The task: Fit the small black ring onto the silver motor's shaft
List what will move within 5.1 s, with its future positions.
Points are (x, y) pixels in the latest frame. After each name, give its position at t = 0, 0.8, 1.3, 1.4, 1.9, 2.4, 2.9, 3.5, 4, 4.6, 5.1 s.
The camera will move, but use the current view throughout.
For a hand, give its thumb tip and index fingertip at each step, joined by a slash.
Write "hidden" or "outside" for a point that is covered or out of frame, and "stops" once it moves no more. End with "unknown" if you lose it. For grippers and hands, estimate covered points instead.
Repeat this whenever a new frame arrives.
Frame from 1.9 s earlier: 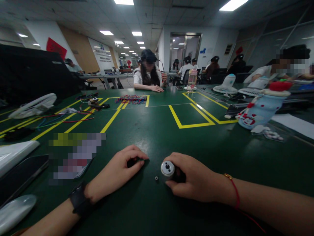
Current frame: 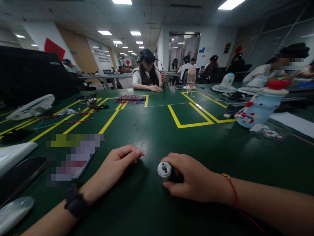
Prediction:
small black ring: (164, 168) (165, 167) (163, 166) (163, 167) (153, 159) (157, 176) (156, 178) (156, 178) (158, 163) (164, 167) (163, 168)
left hand: (141, 150)/(142, 158) (149, 170)/(155, 168) (159, 167)/(167, 162) (159, 168)/(169, 163) (151, 160)/(156, 161) (156, 176)/(159, 179) (141, 151)/(145, 154) (147, 173)/(151, 166) (154, 165)/(161, 161) (160, 170)/(170, 165) (140, 147)/(142, 153)

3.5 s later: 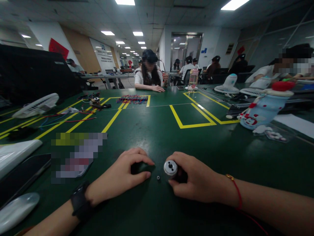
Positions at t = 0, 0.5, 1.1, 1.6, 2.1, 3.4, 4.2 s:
small black ring: (158, 178) (162, 163) (167, 167) (166, 168) (167, 168) (157, 180) (156, 180)
left hand: (150, 173)/(154, 166) (157, 165)/(164, 161) (164, 170)/(173, 165) (143, 146)/(145, 153) (153, 161)/(155, 159) (157, 182)/(159, 182) (150, 184)/(156, 174)

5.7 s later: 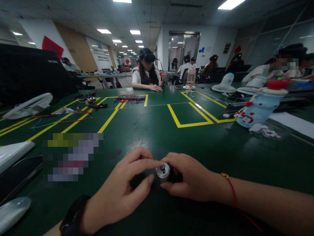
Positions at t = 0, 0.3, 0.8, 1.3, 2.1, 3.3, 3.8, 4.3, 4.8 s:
small black ring: (162, 167) (163, 168) (163, 168) (163, 167) (146, 161) (151, 182) (151, 169) (163, 166) (163, 168)
left hand: (151, 175)/(165, 169) (145, 155)/(148, 161) (143, 154)/(145, 160) (157, 162)/(166, 158) (146, 156)/(150, 160) (146, 171)/(152, 167) (151, 171)/(153, 171) (158, 167)/(166, 170) (154, 175)/(165, 169)

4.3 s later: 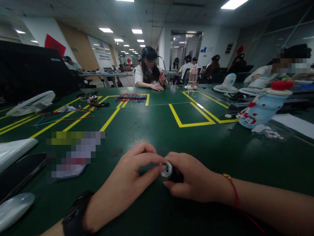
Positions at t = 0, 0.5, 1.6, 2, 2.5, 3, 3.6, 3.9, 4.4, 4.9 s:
small black ring: (165, 165) (166, 167) (166, 165) (167, 164) (154, 172) (154, 175) (153, 178) (154, 166) (166, 165) (166, 167)
left hand: (161, 166)/(168, 169) (156, 174)/(168, 168) (154, 157)/(162, 155) (163, 164)/(171, 164) (154, 171)/(157, 173) (155, 174)/(159, 176) (150, 185)/(155, 173) (153, 166)/(155, 167) (161, 166)/(170, 164) (145, 148)/(147, 151)
right hand: (169, 185)/(166, 174) (167, 189)/(164, 168) (171, 185)/(163, 171) (170, 185)/(167, 175) (168, 187)/(163, 167) (170, 185)/(164, 168) (171, 185)/(164, 168) (171, 185)/(162, 170) (170, 185)/(167, 176) (171, 185)/(159, 168)

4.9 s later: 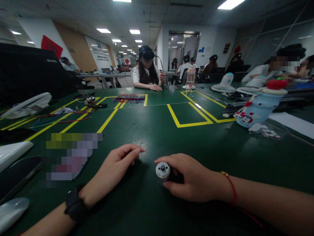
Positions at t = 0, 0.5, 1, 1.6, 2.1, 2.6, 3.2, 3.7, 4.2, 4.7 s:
small black ring: (162, 168) (162, 168) (163, 168) (154, 157) (150, 178) (150, 179) (150, 179) (162, 164) (161, 165) (162, 168)
left hand: (142, 149)/(144, 152) (141, 151)/(144, 153) (151, 162)/(157, 159) (151, 157)/(156, 157) (150, 179)/(155, 181) (146, 159)/(151, 164) (149, 184)/(152, 179) (158, 166)/(167, 165) (158, 168)/(166, 165) (152, 173)/(165, 166)
right hand: (168, 186)/(155, 169) (167, 190)/(158, 169) (166, 187)/(160, 170) (166, 188)/(162, 170) (166, 188)/(162, 170) (166, 188)/(162, 170) (167, 188)/(162, 171) (165, 188)/(165, 174) stops

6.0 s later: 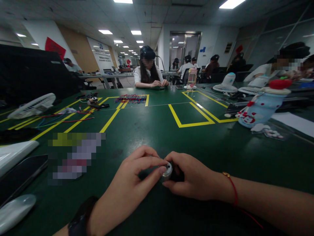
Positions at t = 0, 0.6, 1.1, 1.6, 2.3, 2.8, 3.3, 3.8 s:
small black ring: (166, 167) (156, 175) (156, 179) (156, 179) (162, 163) (164, 166) stops
left hand: (163, 167)/(171, 167) (154, 175)/(159, 177) (147, 159)/(155, 157) (142, 156)/(147, 155) (157, 164)/(165, 160) (162, 169)/(171, 162) (149, 155)/(151, 162) (150, 158)/(153, 158)

